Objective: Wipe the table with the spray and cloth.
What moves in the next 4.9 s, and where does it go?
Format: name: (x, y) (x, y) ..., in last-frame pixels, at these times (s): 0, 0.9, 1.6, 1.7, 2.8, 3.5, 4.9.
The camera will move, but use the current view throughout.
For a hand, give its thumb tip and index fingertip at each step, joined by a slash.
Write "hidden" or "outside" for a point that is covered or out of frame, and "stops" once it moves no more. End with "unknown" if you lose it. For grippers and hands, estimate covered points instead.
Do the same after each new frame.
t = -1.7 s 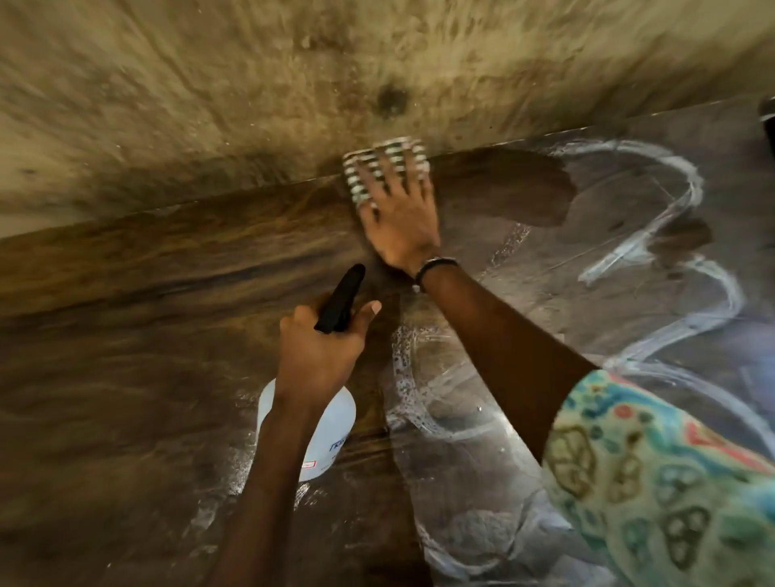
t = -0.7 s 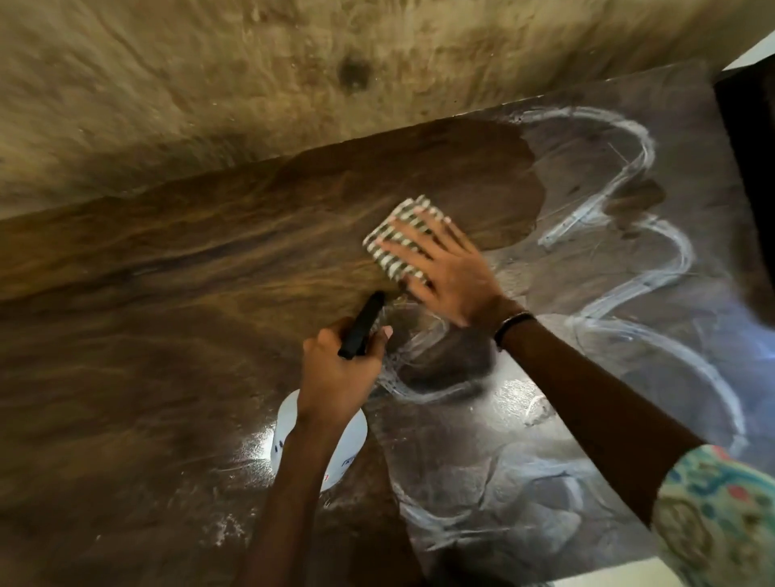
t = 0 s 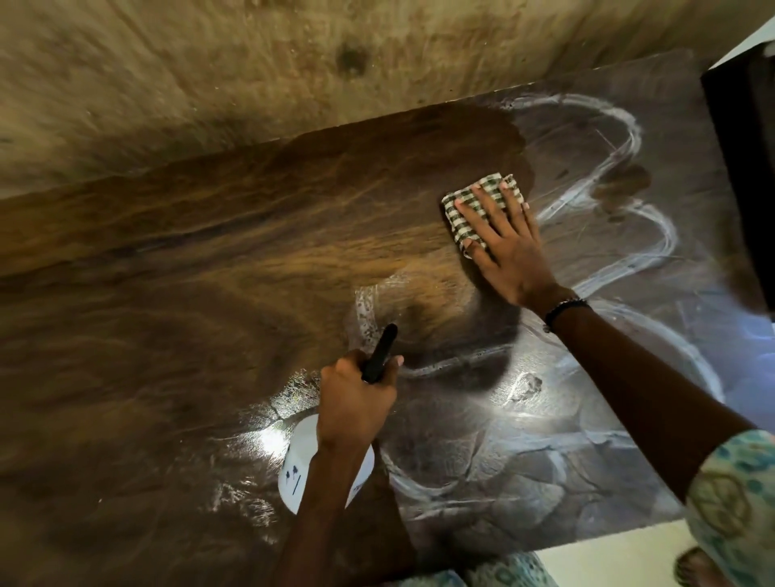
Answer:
white spray bottle with black trigger: (339, 426) (299, 458) (303, 516) (307, 525) (322, 564) outside outside
folded checkered cloth: (484, 214) (434, 257) (422, 314) (432, 339) (478, 425) (507, 413) (476, 480)
left hand: (400, 355)/(379, 373) (360, 390)/(344, 387) (380, 471)/(358, 481) (389, 483)/(368, 490) (407, 515)/(380, 522) (417, 549)/(393, 562) (453, 567)/(431, 561)
right hand: (470, 240)/(463, 201) (410, 285)/(411, 241) (410, 343)/(401, 304) (424, 368)/(413, 330) (467, 455)/(454, 411) (488, 435)/(489, 391) (459, 515)/(451, 472)

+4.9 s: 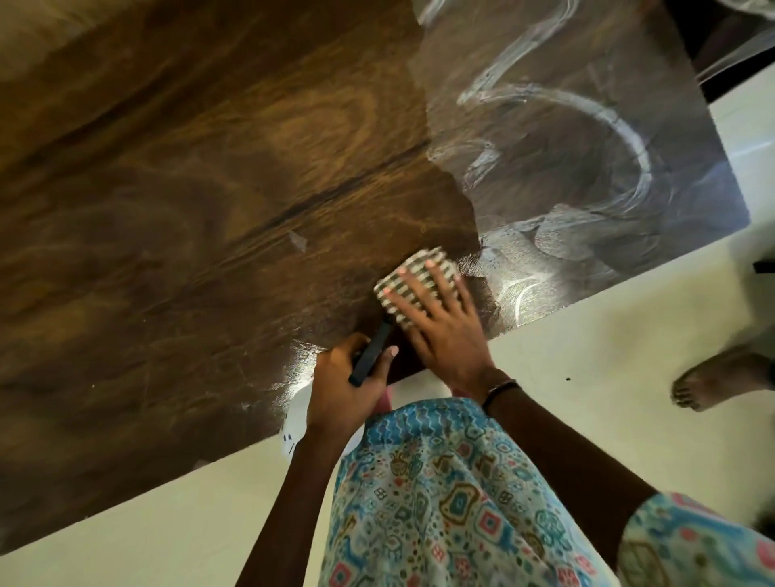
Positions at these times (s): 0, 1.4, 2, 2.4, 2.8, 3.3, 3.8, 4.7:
white spray bottle with black trigger: (338, 395) (470, 318) (542, 270) (540, 257) (513, 261) (563, 272) (543, 324) (507, 309)
folded checkered cloth: (418, 288) (556, 265) (698, 200) (699, 202) (635, 118) (668, 82) (607, 167) (571, 214)
left hand: (395, 347)/(380, 352) (538, 273)/(514, 277) (623, 224)/(593, 236) (629, 205)/(599, 219) (583, 199)/(556, 220) (601, 204)/(579, 222) (559, 247)/(544, 267) (519, 229)/(506, 249)
right hand: (409, 321)/(393, 286) (545, 299)/(525, 268) (681, 223)/(681, 185) (674, 225)/(674, 186) (607, 149)/(607, 107) (642, 117)/(636, 73) (603, 204)/(579, 167) (579, 251)/(547, 221)

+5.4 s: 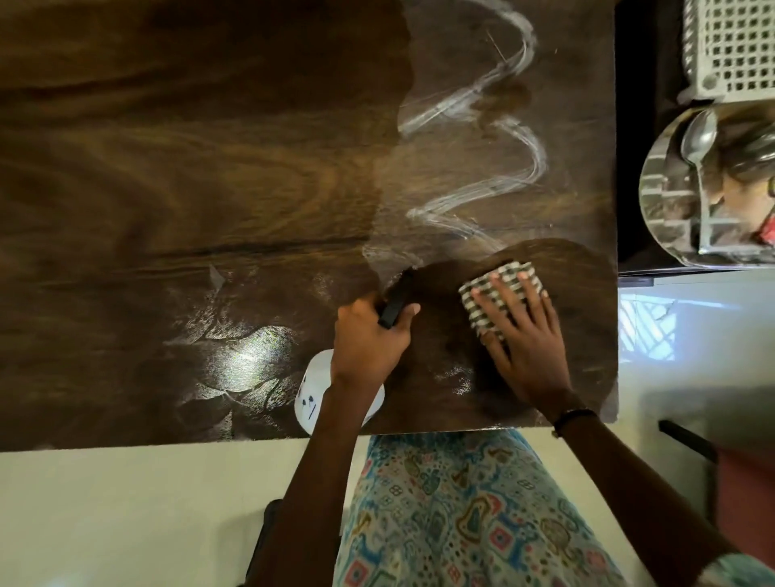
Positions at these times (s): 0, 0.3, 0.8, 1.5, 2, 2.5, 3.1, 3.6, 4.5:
white spray bottle with black trigger: (355, 357) (344, 346) (324, 326) (344, 312) (457, 300) (449, 284) (447, 256) (471, 197) (462, 162)
folded checkered cloth: (503, 299) (505, 274) (401, 263) (434, 287) (580, 272) (579, 193) (574, 149) (593, 152) (516, 119)
left hand: (416, 300)/(397, 309) (415, 295)/(390, 303) (384, 267)/(362, 283) (408, 263)/(390, 274) (537, 259)/(506, 267) (527, 236)/(493, 242) (518, 203)/(489, 215) (552, 148)/(521, 154) (548, 107)/(516, 115)
right hand: (486, 327)/(482, 286) (487, 302)/(485, 262) (391, 305)/(375, 273) (426, 323)/(412, 285) (558, 296)/(564, 255) (544, 207)/(563, 169) (536, 165)/(552, 127) (561, 172)/(580, 127) (491, 158)/(490, 121)

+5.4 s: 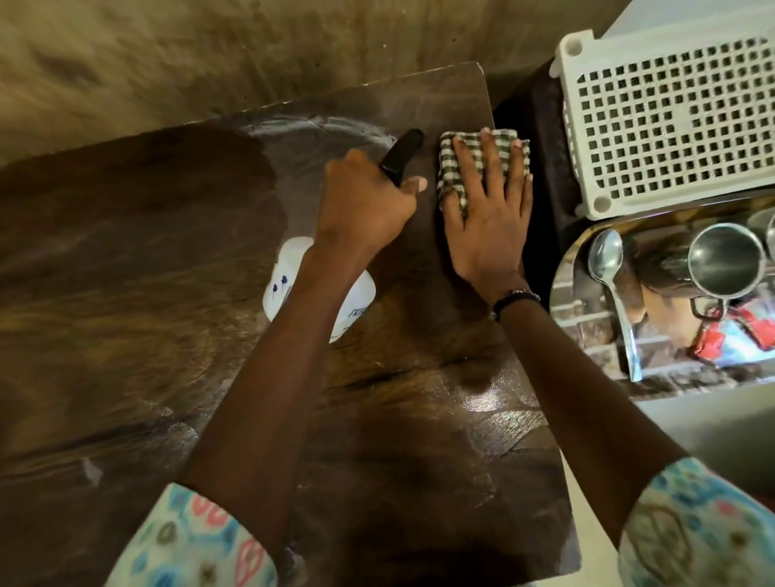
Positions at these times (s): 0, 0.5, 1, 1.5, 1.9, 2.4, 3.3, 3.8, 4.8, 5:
white spray bottle with black trigger: (339, 246) (301, 258) (249, 281) (201, 287) (176, 305) (160, 359) (209, 434) (202, 461) (247, 488) (275, 491)
folded checkered cloth: (483, 169) (373, 105) (374, 95) (394, 133) (250, 122) (306, 109) (362, 170) (297, 322) (467, 328) (413, 429)
left hand: (427, 163)/(374, 155) (389, 184)/(338, 174) (315, 197)/(275, 193) (259, 195)/(218, 196) (236, 214)/(193, 210) (225, 271)/(181, 274) (284, 352)/(260, 359) (267, 372)/(245, 383) (321, 412)/(285, 416) (349, 424)/(323, 419)
right hand: (450, 189)/(464, 142) (345, 142)/(346, 96) (348, 125)/(350, 77) (374, 161)/(369, 113) (237, 157)/(222, 115) (274, 134)/(277, 85) (350, 201)/(336, 155) (299, 364)/(272, 332) (434, 352)/(446, 300) (404, 466)/(389, 422)

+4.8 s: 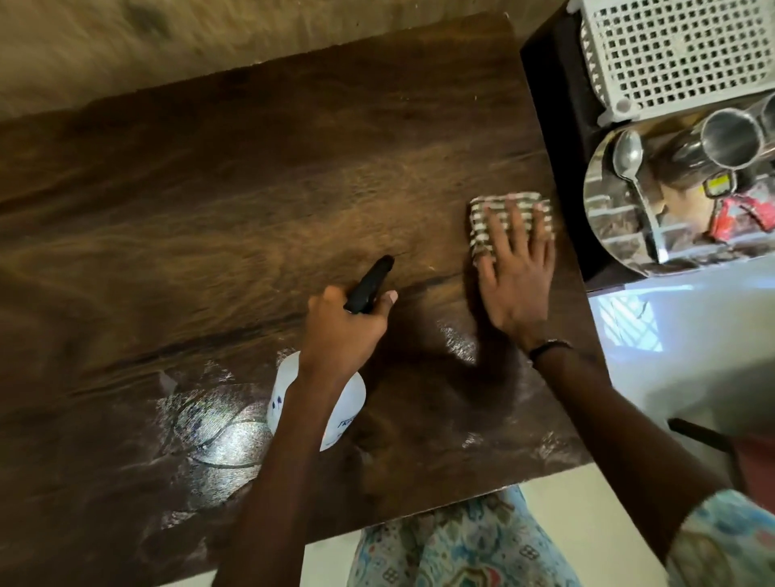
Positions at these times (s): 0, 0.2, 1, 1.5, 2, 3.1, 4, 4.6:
white spray bottle with black trigger: (331, 359) (354, 367) (424, 466) (407, 387) (359, 270) (259, 208) (201, 332) (223, 382)
folded checkered cloth: (511, 228) (467, 324) (589, 430) (542, 288) (508, 158) (331, 66) (384, 183) (456, 240)
left hand: (395, 288)/(360, 297) (420, 298)/(389, 308) (486, 392)/(467, 404) (471, 314)/(455, 332) (431, 195)/(405, 206) (313, 132)/(280, 138) (260, 252)/(230, 264) (278, 304)/(270, 312)
right hand: (482, 252)/(489, 207) (459, 361)/(444, 319) (570, 453)/(571, 406) (513, 309)/(520, 265) (479, 178)/(488, 134) (303, 97)/(304, 53) (344, 197)/(360, 156) (428, 263)/(438, 217)

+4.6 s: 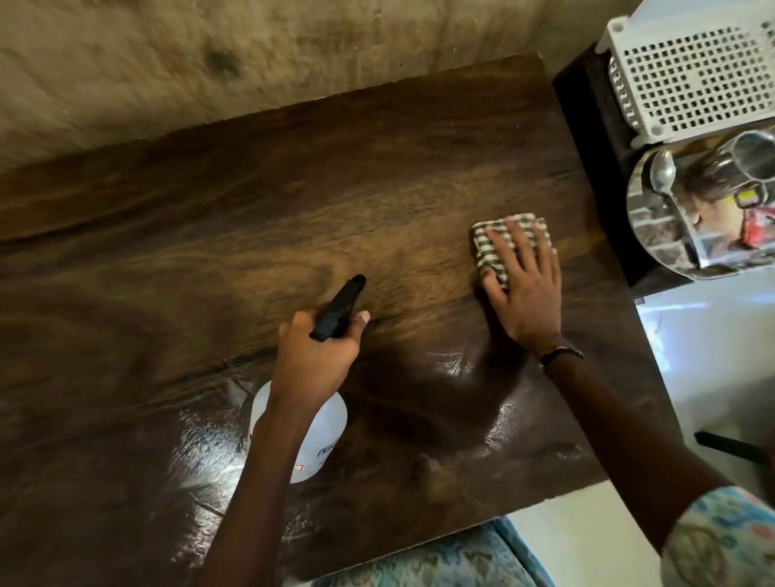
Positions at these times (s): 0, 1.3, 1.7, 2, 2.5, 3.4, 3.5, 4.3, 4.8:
white spray bottle with black trigger: (310, 386) (314, 546) (297, 586) outside (107, 503) outside outside outside outside
folded checkered cloth: (512, 251) (449, 465) (565, 456) (384, 500) (265, 349) outside outside outside (125, 508)
left hand: (362, 309)/(348, 319) (379, 467)/(362, 483) (360, 495)/(347, 505) (307, 499)/(298, 514) (161, 413)/(160, 420) outside outside outside outside
right hand: (486, 272)/(492, 231) (435, 508)/(423, 460) (532, 471)/(550, 429) (358, 538)/(359, 484) (234, 375)/(242, 332) outside outside outside (117, 546)/(100, 494)

